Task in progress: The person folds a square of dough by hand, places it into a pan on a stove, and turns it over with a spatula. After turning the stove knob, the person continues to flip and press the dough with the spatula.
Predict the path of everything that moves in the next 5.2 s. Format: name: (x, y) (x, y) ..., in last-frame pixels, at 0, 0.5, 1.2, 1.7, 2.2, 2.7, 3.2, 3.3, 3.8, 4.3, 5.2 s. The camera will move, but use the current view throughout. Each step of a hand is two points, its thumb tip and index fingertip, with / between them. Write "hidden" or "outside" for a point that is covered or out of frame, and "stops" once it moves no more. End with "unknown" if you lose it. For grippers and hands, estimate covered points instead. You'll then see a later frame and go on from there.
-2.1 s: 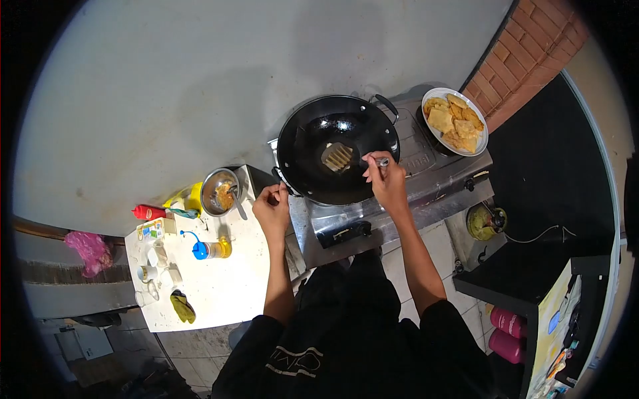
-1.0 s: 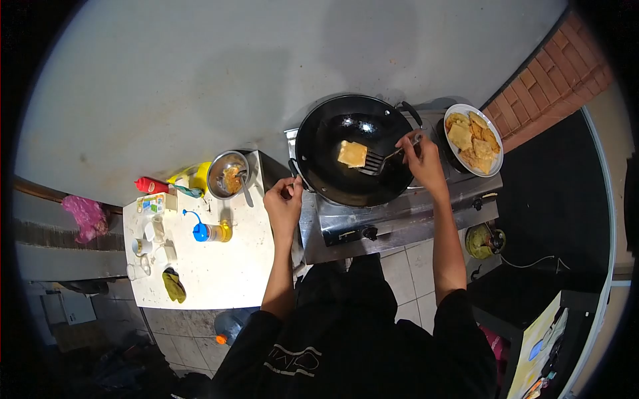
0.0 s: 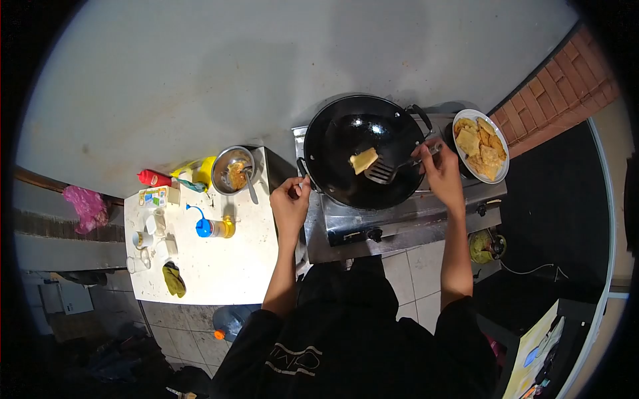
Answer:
slotted metal spatula: (399, 166) (396, 142) (380, 150) (401, 158) (409, 153) (387, 157) (388, 156) (392, 155) (388, 160) (388, 161) (412, 159)
folded square of dough: (363, 161) (351, 152) (344, 147) (367, 158) (361, 156) stops
right hand: (422, 147)/(421, 151) (409, 118)/(411, 123) (405, 137)/(403, 141) (415, 136)/(415, 139) (423, 132)/(422, 138) (412, 148)/(410, 149) (414, 154)/(412, 154) (421, 152)/(418, 152) (407, 160)/(404, 159) (404, 164)/(404, 161) (424, 153)/(424, 153)

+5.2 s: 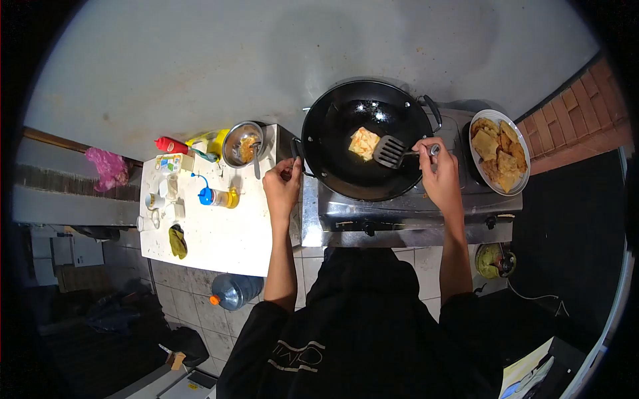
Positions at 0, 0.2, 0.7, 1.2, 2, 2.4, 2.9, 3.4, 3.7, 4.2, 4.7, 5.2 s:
slotted metal spatula: (407, 153) (412, 145) (389, 144) (383, 142) (387, 119) (369, 96) (400, 142) (411, 145) (416, 144) (413, 170) (406, 163) (408, 163)
folded square of dough: (364, 143) (364, 143) (346, 140) (349, 136) (368, 142) (360, 142) stops
right hand: (421, 147)/(422, 147) (419, 136)/(422, 138) (410, 126)/(407, 131) (412, 131)/(408, 133) (380, 88)/(393, 94) (364, 60)/(376, 71) (421, 119)/(419, 125) (430, 144)/(428, 141) (441, 172)/(437, 162) (442, 200)/(438, 193) (433, 191)/(437, 178) (368, 189)/(371, 183)

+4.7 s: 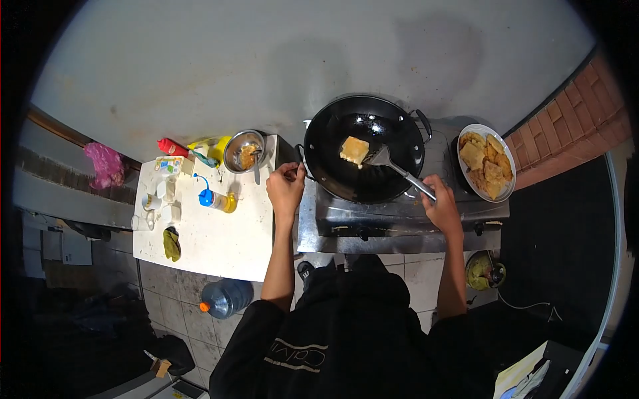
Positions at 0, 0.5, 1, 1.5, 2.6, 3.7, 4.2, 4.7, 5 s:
steel bowl of filling: (245, 151) (245, 151) (245, 151) (245, 151) (251, 150) (232, 172) stops
metal spoon: (257, 167) (257, 167) (257, 167) (257, 167) (264, 158) (245, 179) (237, 176) stops
oil bottle with blue cap: (218, 200) (218, 200) (218, 200) (218, 200) (218, 203) (195, 188) stops
left hand: (302, 164)/(295, 166) (300, 167)/(294, 166) (248, 220)/(253, 221) (230, 235)/(238, 234) (228, 208)/(214, 199) (229, 217)/(225, 206) (228, 208)/(232, 209) (244, 197)/(250, 203) (282, 189)/(285, 186)
right hand: (424, 195)/(428, 182) (366, 188)/(370, 182) (268, 222)/(268, 216) (264, 167)/(273, 168) (268, 162)/(271, 169) (248, 188)/(255, 190) (245, 196)/(247, 205) (331, 210)/(332, 210) (429, 207)/(439, 194)

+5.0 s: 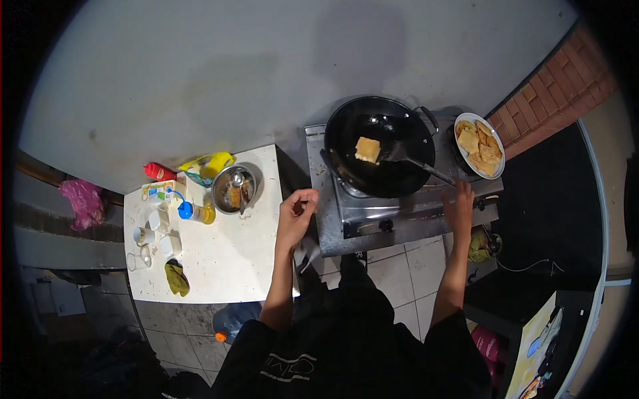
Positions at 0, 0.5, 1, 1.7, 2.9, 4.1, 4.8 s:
slotted metal spatula: (419, 164) (416, 161) (407, 177) (408, 161) (420, 168) (402, 157) (403, 156)
left hand: (317, 196)/(317, 193) (327, 167)/(325, 168) (330, 165)/(325, 168) (328, 163)/(324, 171) (329, 167)/(319, 174) stops
right hand: (448, 191)/(455, 179) (445, 182)/(446, 175) (430, 189)/(441, 183) (426, 182)/(429, 181) (428, 163)/(430, 165) (419, 154)/(414, 156) (421, 153)/(417, 156)

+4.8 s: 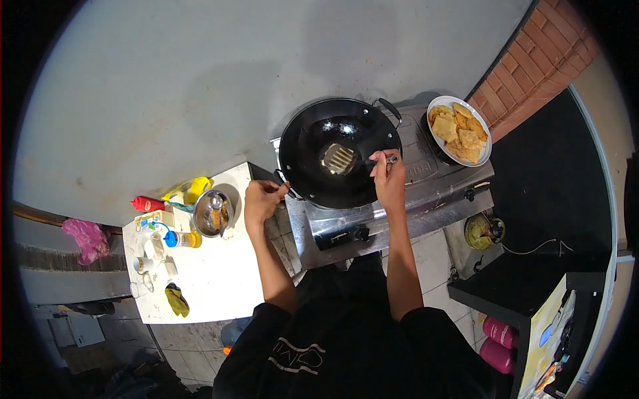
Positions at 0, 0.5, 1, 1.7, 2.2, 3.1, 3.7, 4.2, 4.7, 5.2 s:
right hand: (380, 154)/(377, 157) (383, 154)/(378, 156) (385, 154)/(380, 158) (383, 153)/(379, 156) (380, 153)/(378, 157) (380, 147)/(376, 151) (388, 153)/(382, 154) (366, 152)/(365, 152) (383, 153)/(379, 156) (368, 161)/(368, 159)

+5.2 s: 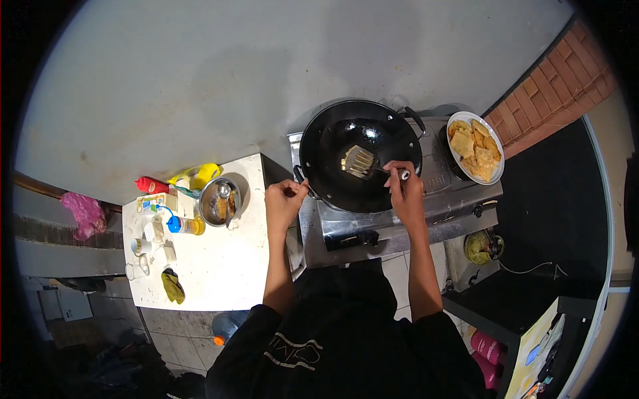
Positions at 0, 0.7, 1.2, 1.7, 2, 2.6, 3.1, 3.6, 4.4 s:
slotted metal spatula: (378, 169) (375, 168) (375, 166) (381, 171) (390, 170) (383, 168) (408, 162) (393, 163) (388, 166)
right hand: (392, 169)/(392, 167) (384, 171)/(384, 168) (383, 171)/(384, 166) (389, 176)/(390, 171) (403, 169)/(401, 168) (404, 164)/(403, 165) (418, 151)/(419, 154) (403, 146)/(404, 150) (407, 151)/(405, 156)

